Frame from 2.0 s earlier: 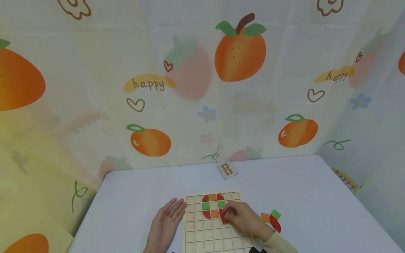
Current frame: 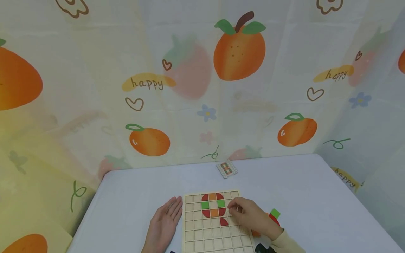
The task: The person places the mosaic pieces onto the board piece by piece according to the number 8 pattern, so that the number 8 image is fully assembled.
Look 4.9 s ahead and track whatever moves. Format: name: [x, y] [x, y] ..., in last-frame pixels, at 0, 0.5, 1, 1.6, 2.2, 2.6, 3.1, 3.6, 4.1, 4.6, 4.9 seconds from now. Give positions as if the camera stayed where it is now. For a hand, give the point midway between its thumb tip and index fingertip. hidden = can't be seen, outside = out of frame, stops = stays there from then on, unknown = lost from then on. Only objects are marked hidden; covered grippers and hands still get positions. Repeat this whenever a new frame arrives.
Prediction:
orange square mosaic piece: [265, 217] [265, 217] [265, 217] [265, 217] [263, 215] [251, 203] [231, 204] [221, 205] [216, 210] [215, 219] [216, 222]
right hand: [224, 208] [245, 196] [255, 204] [259, 215] [258, 214] [246, 201] [226, 200] [216, 202] [211, 206] [210, 214] [210, 217]

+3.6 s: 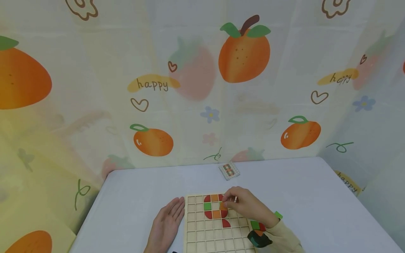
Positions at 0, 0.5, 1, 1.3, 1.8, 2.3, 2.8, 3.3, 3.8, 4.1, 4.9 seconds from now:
orange square mosaic piece: [224, 206] [219, 211] [218, 220] [218, 223] stops
right hand: [219, 203] [214, 207] [212, 215] [212, 218] [212, 219] [213, 220] [220, 207] [237, 202] [249, 202] [253, 205] [251, 221]

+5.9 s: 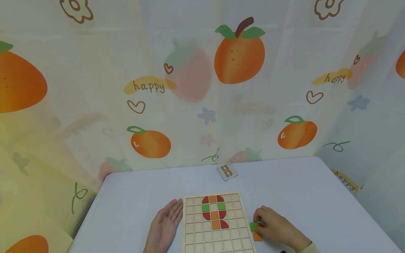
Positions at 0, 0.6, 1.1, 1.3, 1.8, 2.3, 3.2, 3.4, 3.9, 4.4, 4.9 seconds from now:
green square mosaic piece: [254, 226] [251, 218] [243, 206] [239, 202] [231, 198] [223, 198] [254, 209] stops
red quarter-circle mosaic piece: [261, 226] [261, 226] [261, 226] [261, 226] [261, 226] [261, 226] [261, 226] [261, 226] [258, 228] [254, 227] [245, 208]
right hand: [250, 226] [248, 217] [240, 206] [237, 202] [230, 198] [222, 198] [252, 208] [255, 217] [255, 228] [251, 228] [242, 206]

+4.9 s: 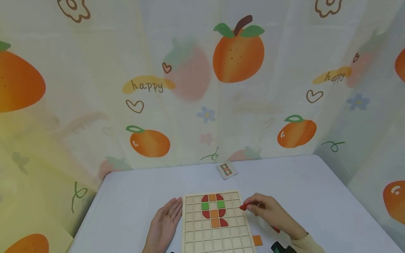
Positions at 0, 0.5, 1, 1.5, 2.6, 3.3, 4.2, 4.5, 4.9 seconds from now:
green square mosaic piece: [254, 209] [254, 209] [254, 209] [254, 209] [254, 209] hidden [253, 209] [253, 209] [242, 204]
red quarter-circle mosaic piece: [244, 207] [228, 198] [215, 202] [208, 214] [207, 226] stops
right hand: [241, 205] [227, 196] [213, 198] [205, 208] [205, 219] [225, 198] [248, 207] [247, 208] [238, 202]

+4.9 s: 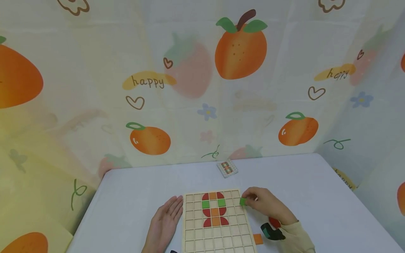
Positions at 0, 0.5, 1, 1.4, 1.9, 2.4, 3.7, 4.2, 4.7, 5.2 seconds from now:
green square mosaic piece: [243, 202] [233, 209] [228, 218] [226, 226] [226, 228] stops
green square mosaic piece: [276, 213] [276, 213] [276, 213] [276, 213] [276, 213] [276, 213] [276, 213] [275, 213] [272, 210] [255, 201]
right hand: [239, 200] [229, 205] [223, 214] [222, 221] [220, 224] [220, 227] [258, 200] [270, 208] [268, 208] [250, 198]

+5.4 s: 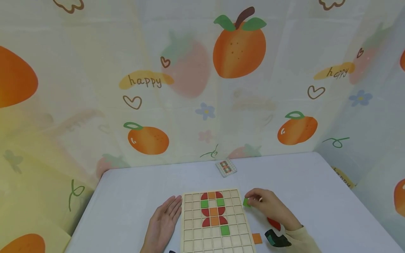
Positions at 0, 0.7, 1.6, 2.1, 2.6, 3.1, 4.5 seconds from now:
green square mosaic piece: [247, 202] [226, 209] [208, 226] [207, 233] stops
right hand: [241, 198] [220, 204] [203, 221] [201, 227] [208, 219] [217, 217] [261, 202]

